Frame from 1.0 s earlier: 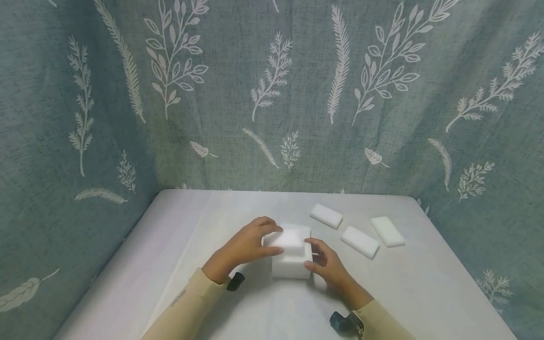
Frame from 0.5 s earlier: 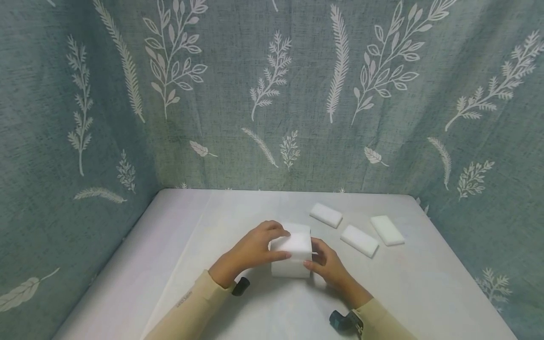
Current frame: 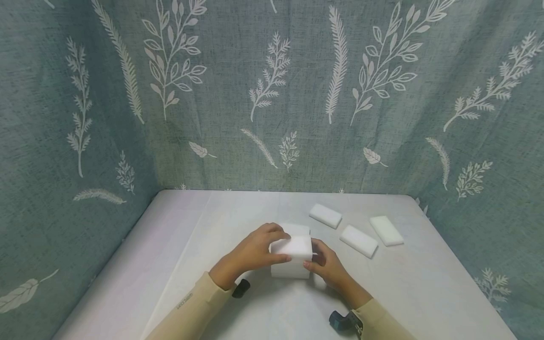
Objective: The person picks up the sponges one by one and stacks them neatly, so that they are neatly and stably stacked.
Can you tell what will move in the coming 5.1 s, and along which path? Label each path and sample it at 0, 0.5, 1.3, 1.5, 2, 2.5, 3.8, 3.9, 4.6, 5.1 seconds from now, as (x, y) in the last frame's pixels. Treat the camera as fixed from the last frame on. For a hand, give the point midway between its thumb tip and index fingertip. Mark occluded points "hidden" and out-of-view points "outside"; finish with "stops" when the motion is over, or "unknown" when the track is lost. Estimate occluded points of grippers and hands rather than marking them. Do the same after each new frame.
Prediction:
left hand: (283, 247) (283, 249) (278, 247) (278, 247) (277, 247) (277, 248) (273, 245) stops
right hand: (297, 250) (297, 250) (297, 248) (297, 249) (297, 250) (297, 249) (302, 235) (300, 233) (292, 236) (306, 232)

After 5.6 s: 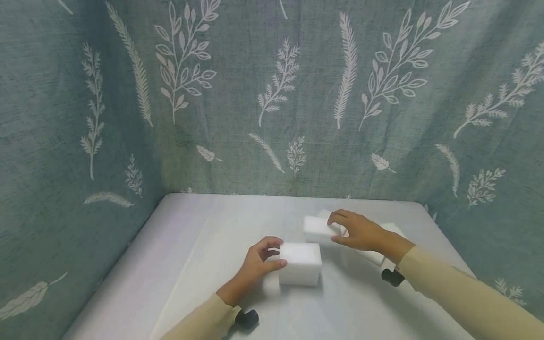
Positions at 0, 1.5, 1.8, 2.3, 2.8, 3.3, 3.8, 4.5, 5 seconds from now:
white rectangular sponge: (322, 228) (307, 245) (303, 246) stops
right hand: (322, 232) (309, 249) (305, 250) (303, 252) (304, 252) (303, 253) (302, 254) (308, 250) (320, 242)

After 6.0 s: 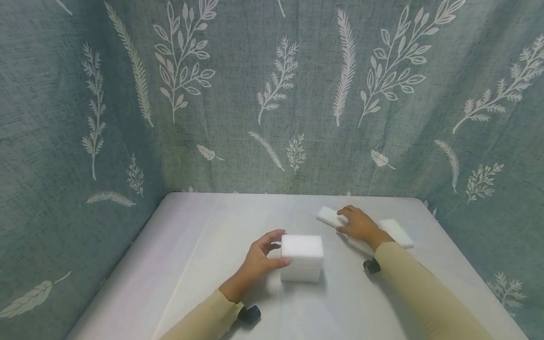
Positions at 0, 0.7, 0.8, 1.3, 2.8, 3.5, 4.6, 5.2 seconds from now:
white rectangular sponge: (332, 218) (332, 217) (332, 217) (333, 219) (328, 219) (326, 222) (310, 236) (303, 240)
right hand: (330, 220) (329, 220) (329, 219) (329, 220) (326, 221) (324, 226) (310, 238) (303, 243)

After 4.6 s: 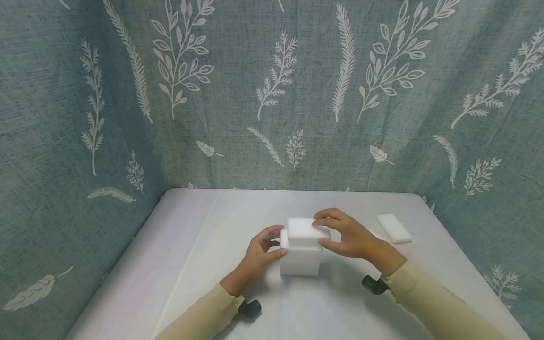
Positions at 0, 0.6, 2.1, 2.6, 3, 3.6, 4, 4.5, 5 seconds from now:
right hand: (309, 233) (303, 238) (302, 239) (317, 237) (335, 236) (356, 237) stops

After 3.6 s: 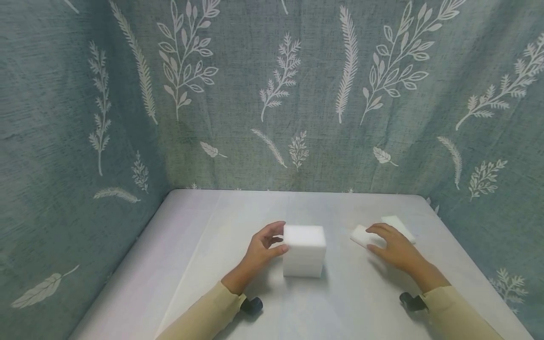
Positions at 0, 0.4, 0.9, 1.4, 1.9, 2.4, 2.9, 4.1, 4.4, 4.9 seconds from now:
white rectangular sponge: (366, 238) (366, 238) (368, 240) (366, 240) (362, 236) (355, 230) (347, 226) (336, 220) (327, 224) (317, 227)
right hand: (359, 238) (361, 237) (362, 240) (360, 238) (353, 235) (346, 230) (339, 225) (328, 220) (319, 222) (309, 226)

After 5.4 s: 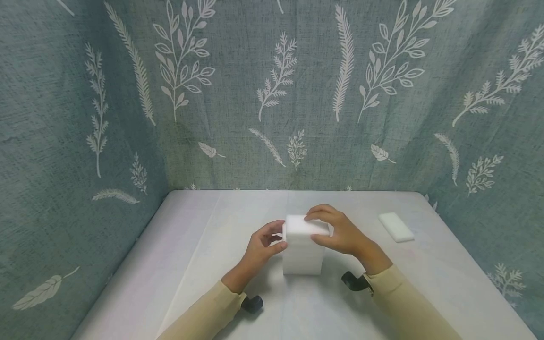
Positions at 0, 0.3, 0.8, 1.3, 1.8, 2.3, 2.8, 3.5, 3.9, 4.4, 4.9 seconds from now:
right hand: (300, 227) (298, 230) (298, 230) (298, 229) (321, 229) (348, 229) (374, 225) (383, 224) (386, 227) stops

